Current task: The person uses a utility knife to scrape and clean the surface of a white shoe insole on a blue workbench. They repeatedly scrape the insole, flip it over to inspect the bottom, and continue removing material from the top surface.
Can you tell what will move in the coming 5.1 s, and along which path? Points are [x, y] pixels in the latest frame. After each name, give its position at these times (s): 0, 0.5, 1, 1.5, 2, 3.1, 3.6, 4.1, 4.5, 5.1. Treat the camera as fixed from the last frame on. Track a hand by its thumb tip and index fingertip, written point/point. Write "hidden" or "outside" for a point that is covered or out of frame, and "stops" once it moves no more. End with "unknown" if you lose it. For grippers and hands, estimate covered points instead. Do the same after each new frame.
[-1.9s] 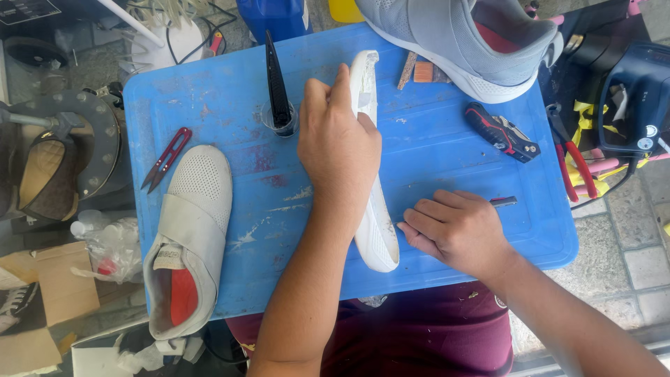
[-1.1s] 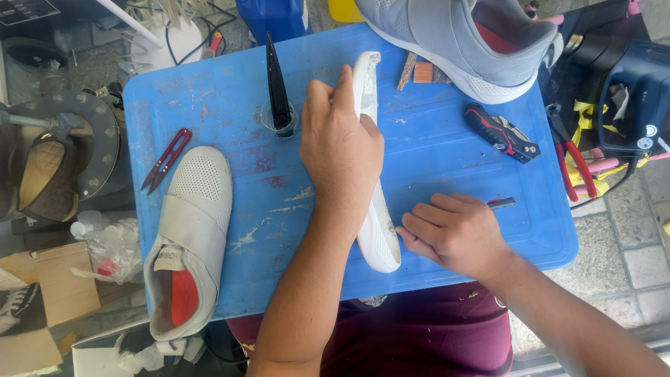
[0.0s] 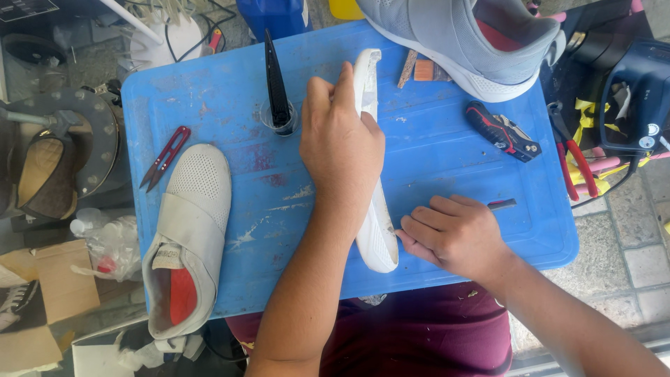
white shoe sole: [373, 168] [372, 168] [365, 170] [362, 225] [361, 245] [356, 249] [351, 247] [364, 194] [378, 174] [380, 171]
slim metal utility knife: [461, 214] [460, 211] [467, 188] [475, 184] stops
small white cloth wad: [367, 98] [367, 98] [354, 102] [349, 183] [313, 148] [278, 125] [291, 125] [379, 235] [388, 218] [393, 221]
left hand: [353, 114]/[345, 66] [356, 115]/[344, 68] [349, 118]/[336, 68] [343, 180]/[328, 131] [327, 203]/[311, 165] [328, 205]/[304, 168] [324, 208]/[301, 167] [341, 142]/[329, 105] [387, 149]/[365, 87] [384, 159]/[373, 89]
right hand: [401, 233]/[412, 227] [402, 224]/[411, 218] [426, 193]/[426, 180] [370, 210]/[367, 182] [333, 152]/[317, 144] [296, 125]/[285, 127] [307, 123]/[299, 116] [391, 248]/[380, 235] [394, 227]/[392, 212] [396, 230]/[399, 217]

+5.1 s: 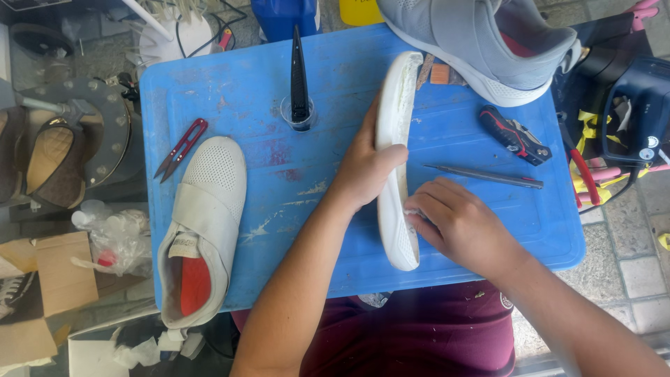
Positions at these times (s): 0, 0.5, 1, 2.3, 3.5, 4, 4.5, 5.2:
white shoe sole: [396, 162] [393, 161] [391, 161] [390, 161] [391, 162] [386, 155] [377, 152] [381, 136]
small white cloth wad: [408, 212] [413, 206] [418, 217] [408, 189] [413, 219] [457, 132] [459, 125] [544, 120]
left hand: [400, 151]/[392, 81] [396, 149]/[389, 83] [394, 148]/[388, 86] [391, 149]/[387, 97] [386, 151]/[389, 114] [361, 147]/[387, 106] [340, 122]/[397, 97] [352, 119]/[393, 93]
right hand: [411, 221]/[414, 208] [412, 214]/[417, 204] [416, 224]/[418, 216] [404, 196]/[409, 189] [411, 227]/[417, 216] [455, 141]/[466, 132] [466, 139]/[473, 132] [551, 126]/[567, 128]

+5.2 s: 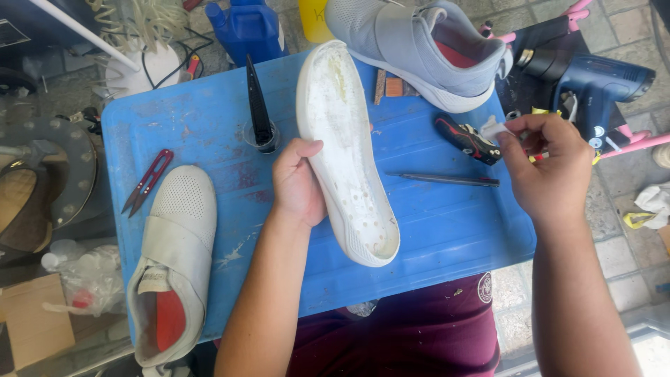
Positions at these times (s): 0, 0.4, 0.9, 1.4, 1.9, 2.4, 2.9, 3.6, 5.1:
white shoe sole: [344, 155] [350, 143] [345, 141] [342, 150] stops
slim metal utility knife: [444, 178] [444, 178] [439, 183] [439, 199] [437, 189] [443, 187] [445, 185] [449, 187] [434, 190]
small white cloth wad: [492, 129] [522, 123] [566, 118] stops
left hand: [314, 142]/[353, 114] [327, 143]/[347, 109] [343, 142]/[341, 104] [349, 150]/[332, 102] [344, 149]/[334, 108] [343, 153]/[340, 115] [343, 153]/[344, 117] stops
right hand: [501, 134]/[515, 134] [532, 126]/[541, 128] [419, 190]/[416, 170] [404, 216]/[396, 205] [390, 214]/[395, 205] [390, 212]/[396, 204] [389, 208]/[397, 201] [393, 209]/[400, 202] [388, 215]/[395, 206]

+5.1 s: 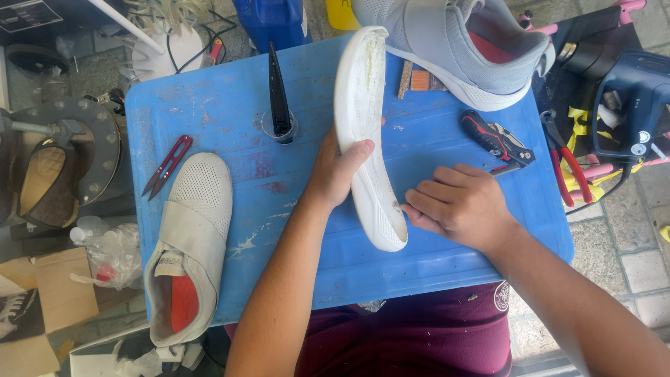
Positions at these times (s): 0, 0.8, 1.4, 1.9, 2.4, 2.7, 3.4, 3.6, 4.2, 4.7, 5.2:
left hand: [367, 144]/[371, 107] [368, 143]/[370, 105] [369, 144]/[369, 105] [369, 144]/[370, 105] [371, 145]/[369, 105] [373, 144]/[367, 102] [372, 144]/[369, 104] [372, 147]/[359, 100] [390, 161]/[387, 125] [381, 161]/[376, 130] [374, 159]/[371, 129]

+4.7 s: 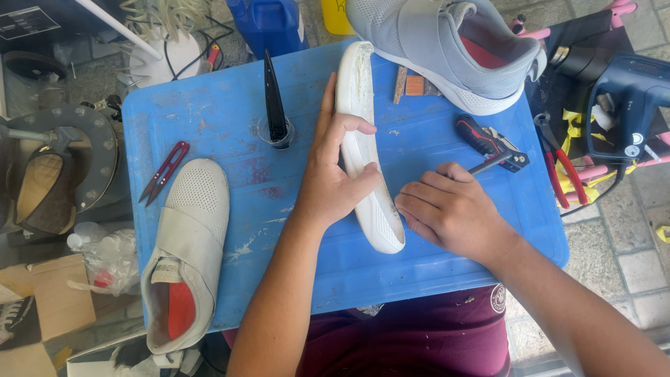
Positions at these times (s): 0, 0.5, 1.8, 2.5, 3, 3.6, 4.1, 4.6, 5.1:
white shoe sole: [363, 149] [360, 146] [363, 143] [361, 143] [363, 144] [363, 145] [362, 149] [361, 146] [357, 129]
slim metal utility knife: [454, 181] [458, 182] [456, 179] [457, 181] [458, 179] [456, 180] [455, 188] [469, 190] [470, 199]
left hand: [376, 164]/[370, 134] [369, 163]/[365, 133] [372, 161]/[368, 133] [368, 161]/[363, 133] [370, 161]/[367, 133] [371, 163]/[366, 134] [373, 165]/[368, 136] [362, 160]/[360, 132] [351, 157]/[349, 116]
right hand: [404, 211]/[399, 198] [406, 214]/[401, 199] [407, 211]/[400, 196] [406, 216]/[404, 205] [408, 211]/[403, 199] [409, 213]/[403, 201] [406, 218]/[402, 207] [423, 190]/[423, 183] [395, 202]/[408, 189]

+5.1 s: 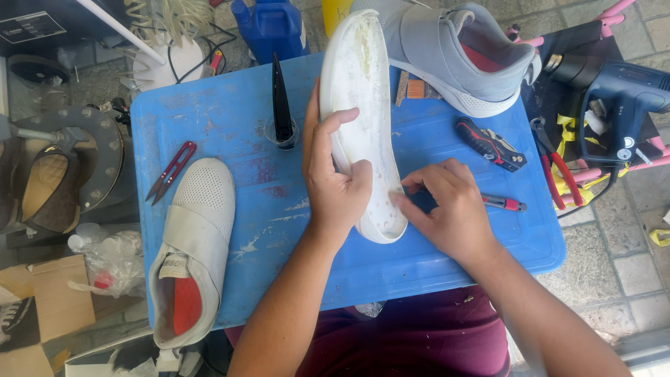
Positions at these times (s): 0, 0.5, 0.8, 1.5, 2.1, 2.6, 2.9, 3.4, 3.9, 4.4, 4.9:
white shoe sole: [361, 128] [357, 127] [359, 129] [356, 128] [362, 122] [388, 106] [386, 72] [381, 64] [353, 75] [319, 123] [287, 133]
left hand: [355, 156]/[355, 115] [353, 157]/[353, 115] [353, 159]/[354, 116] [352, 158]/[352, 115] [347, 155]/[337, 102] [370, 149]/[347, 85] [370, 152]/[347, 81] [385, 155]/[342, 85] [385, 164]/[303, 97] [407, 196]/[365, 113] [378, 200]/[342, 122]
right hand: [397, 200]/[409, 187] [428, 194]/[437, 188] [432, 201]/[409, 195] [434, 222]/[430, 217] [422, 201]/[433, 187] [428, 181]/[438, 160] [429, 158]/[448, 132] [436, 166]/[452, 125] [430, 170]/[438, 122] [412, 190]/[404, 144] [440, 198]/[435, 172]

